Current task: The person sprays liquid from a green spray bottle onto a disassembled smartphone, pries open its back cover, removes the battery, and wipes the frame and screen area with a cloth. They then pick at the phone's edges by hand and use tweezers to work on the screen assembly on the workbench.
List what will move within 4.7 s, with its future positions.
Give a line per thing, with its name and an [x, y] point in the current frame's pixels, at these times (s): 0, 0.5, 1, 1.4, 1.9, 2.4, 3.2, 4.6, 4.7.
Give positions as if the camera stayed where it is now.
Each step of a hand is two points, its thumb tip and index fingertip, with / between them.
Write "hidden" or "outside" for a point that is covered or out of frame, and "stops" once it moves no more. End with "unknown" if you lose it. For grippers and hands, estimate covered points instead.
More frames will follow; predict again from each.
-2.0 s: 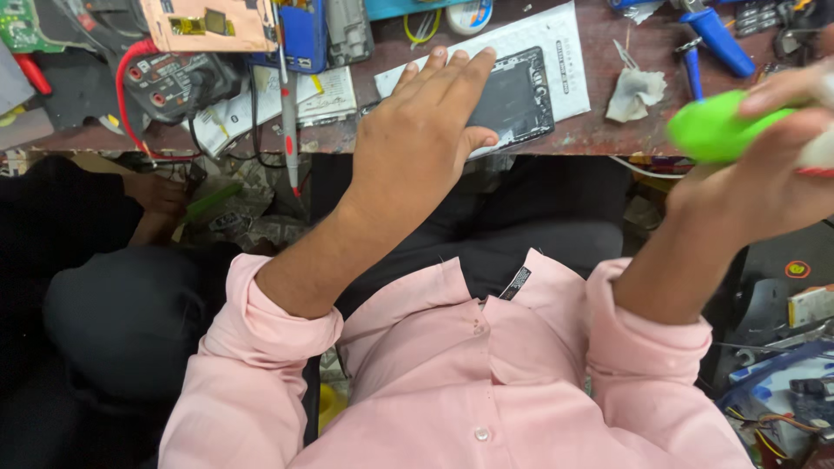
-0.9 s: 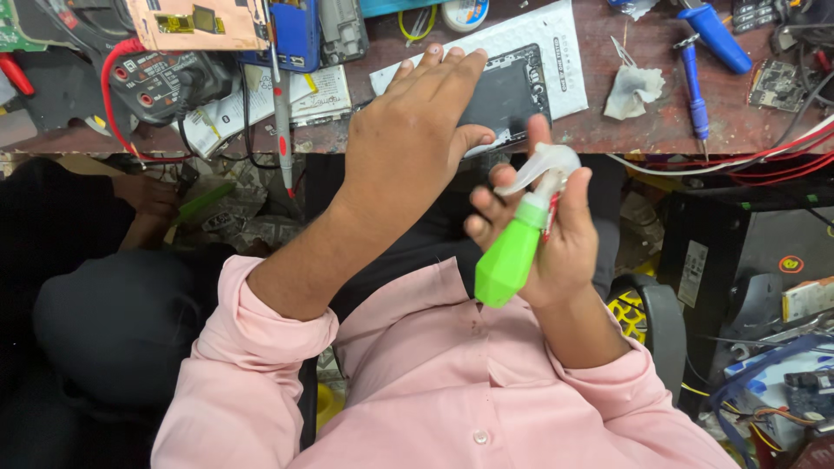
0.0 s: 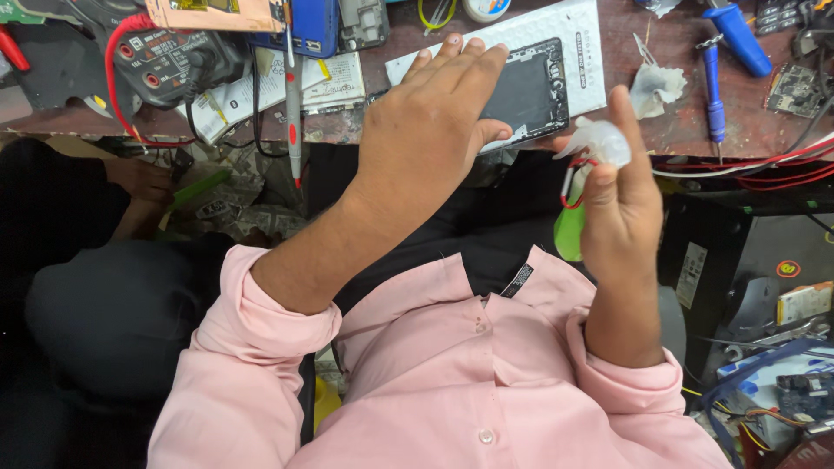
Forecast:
green spray bottle with white trigger: [582, 189] [728, 118] [781, 120] [736, 82] [739, 89] [711, 95] stops
disassembled smartphone: [485, 99] [485, 99] [486, 101] [530, 127] [485, 126] [499, 132] [482, 178] stops
left hand: [509, 134]/[495, 48] [503, 165]/[523, 60] [456, 136]/[531, 43] [498, 212]/[546, 80] [495, 202]/[530, 137] [507, 200]/[530, 97] [469, 250]/[496, 149] [466, 255]/[484, 153] [467, 255]/[481, 150]
right hand: [604, 169]/[620, 107] [760, 162]/[822, 70] [826, 145]/outside [751, 75]/outside [652, 90]/[770, 55] [763, 247]/[826, 251] [535, 169]/[584, 134] [540, 185]/[595, 144] [538, 189]/[602, 149]

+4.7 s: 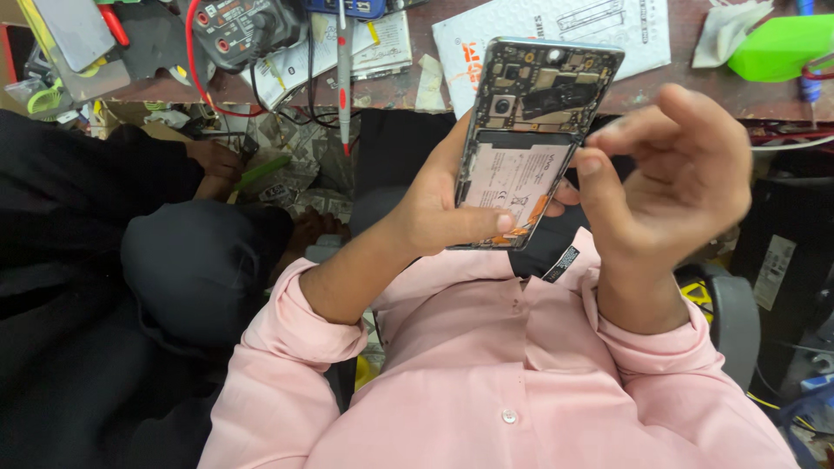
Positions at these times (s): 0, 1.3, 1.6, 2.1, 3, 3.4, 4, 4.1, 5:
disassembled smartphone: [528, 141] [529, 140] [517, 130] [484, 105] [487, 93] [497, 111] [532, 141] [535, 142] [540, 144]
thin metal blade: hidden hidden hidden hidden hidden [666, 115] [601, 156] [592, 152] [565, 143]
left hand: [507, 216]/[527, 110] [513, 209]/[521, 108] [504, 200]/[506, 109] [493, 172]/[480, 88] [495, 152]/[488, 64] [499, 169]/[501, 80] [512, 201]/[523, 105] [521, 206]/[528, 113] [521, 208]/[538, 127]
right hand: [587, 153]/[661, 105] [558, 140]/[669, 55] [553, 124]/[634, 69] [635, 73]/[681, 12] [637, 114]/[674, 54] [674, 112]/[684, 95] [612, 167]/[634, 165] [605, 161]/[629, 164] [578, 148]/[615, 148]

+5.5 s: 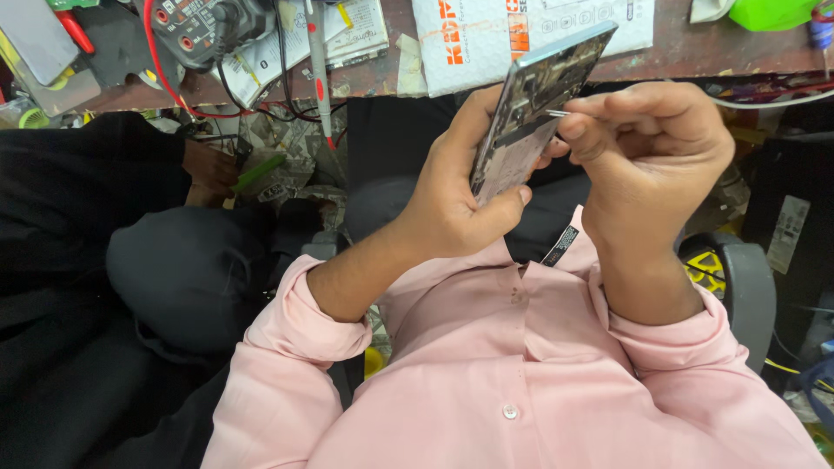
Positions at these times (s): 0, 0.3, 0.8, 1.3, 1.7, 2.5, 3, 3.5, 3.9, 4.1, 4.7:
disassembled smartphone: [532, 120] [536, 135] [539, 135] [537, 134] [539, 130] [541, 134] [538, 129] [539, 135] [533, 171] [536, 182] [517, 146]
thin metal blade: [559, 113] [552, 126] [564, 126] [576, 122] [586, 119] [577, 120] [572, 121] [607, 100] [633, 84] [646, 71] [617, 79]
left hand: [515, 188]/[528, 103] [522, 202]/[535, 111] [514, 202]/[540, 114] [515, 198]/[540, 118] [513, 195]/[536, 108] [512, 194]/[539, 115] [508, 192]/[534, 106] [508, 197]/[537, 116] [526, 184]/[558, 126] [544, 171]/[565, 158] [527, 150]/[534, 112]
right hand: [572, 117]/[611, 108] [564, 127]/[602, 127] [575, 123]/[624, 98] [581, 128]/[638, 85] [592, 123]/[654, 96] [590, 120]/[654, 72] [582, 124]/[639, 98] [590, 126]/[644, 75] [646, 106]/[709, 79] [654, 94]/[693, 61] [665, 45]/[668, 26]

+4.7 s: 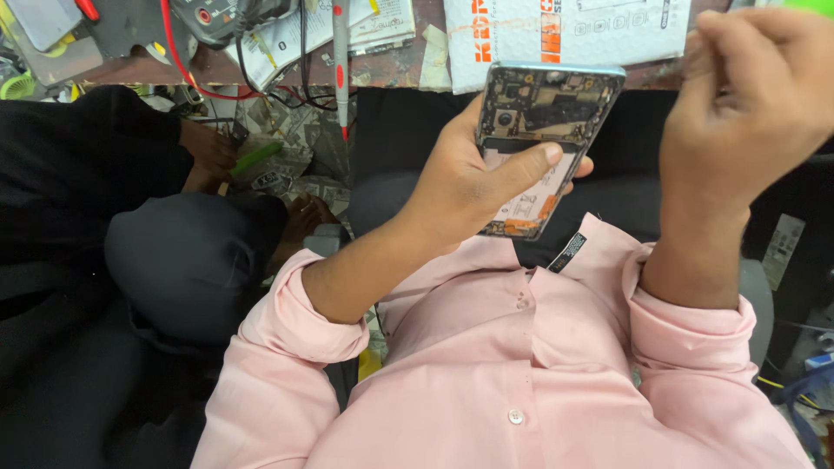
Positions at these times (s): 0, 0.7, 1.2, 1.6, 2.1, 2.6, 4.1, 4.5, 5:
disassembled smartphone: [540, 150] [535, 144] [535, 143] [534, 143] [527, 139] [528, 141] [522, 129] [517, 131] [519, 116]
thin metal blade: [647, 88] [612, 97] [607, 100] [601, 108] [587, 127] [576, 134] [613, 105] hidden hidden
left hand: [551, 155]/[559, 116] [549, 149]/[553, 114] [546, 153]/[551, 111] [545, 154]/[549, 120] [542, 147]/[546, 116] [537, 150]/[538, 115] [534, 126]/[538, 98] [529, 123]/[532, 90] [528, 120]/[521, 73]
right hand: [697, 57]/[704, 37] [607, 114]/[626, 96] [602, 118]/[621, 107] [610, 127]/[618, 111] [594, 135]/[610, 124] [579, 144]/[596, 129] [611, 118]/[627, 102] [625, 101]/[635, 83] [595, 106]/[563, 98]

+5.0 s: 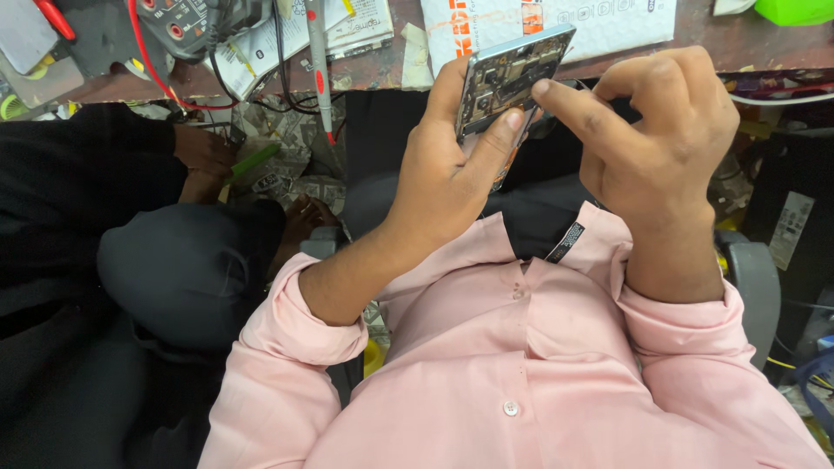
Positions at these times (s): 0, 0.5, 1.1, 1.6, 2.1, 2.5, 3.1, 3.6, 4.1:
disassembled smartphone: [504, 111] [506, 113] [504, 123] [500, 125] [504, 116] [515, 120] [512, 142] [527, 154] [524, 144]
thin metal blade: hidden hidden [598, 62] [583, 73] [608, 79] hidden hidden hidden hidden
left hand: [514, 114]/[504, 67] [514, 122]/[505, 86] [514, 119]/[511, 68] [513, 120]/[510, 73] [517, 122]/[509, 87] [523, 129]/[519, 97] [517, 138]/[550, 114] [527, 157]/[555, 147] [533, 152]/[557, 132]
right hand: [582, 96]/[547, 90] [595, 95]/[559, 92] [606, 84]/[606, 51] [607, 103]/[592, 96] [593, 86]/[610, 59] [578, 79]/[587, 72] [577, 108]/[581, 101] [568, 128]/[562, 111] [656, 93]/[665, 77]

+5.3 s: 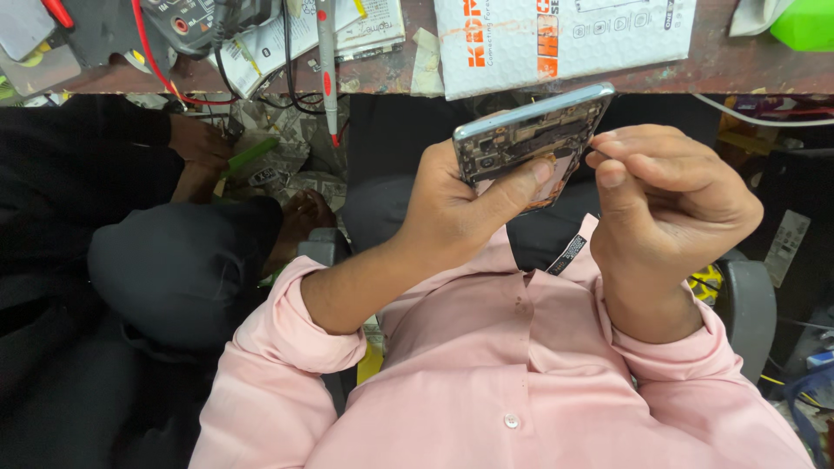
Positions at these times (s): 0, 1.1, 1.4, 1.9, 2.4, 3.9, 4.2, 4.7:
disassembled smartphone: [532, 152] [526, 152] [536, 149] [532, 146] [521, 149] [511, 148] stops
thin metal blade: [593, 147] [596, 133] [603, 126] [597, 125] [590, 123] [606, 130] [592, 132] [591, 133]
left hand: [542, 172]/[550, 161] [540, 168]/[545, 159] [549, 164]/[552, 144] [547, 161]/[553, 140] [546, 163]/[552, 140] [551, 161]/[550, 149] stops
right hand: [604, 163]/[631, 161] [621, 134]/[627, 130] [620, 128]/[628, 123] [616, 122]/[598, 138] [611, 121]/[602, 142] [630, 137]/[647, 134] [617, 141]/[640, 135] [613, 145]/[638, 137]

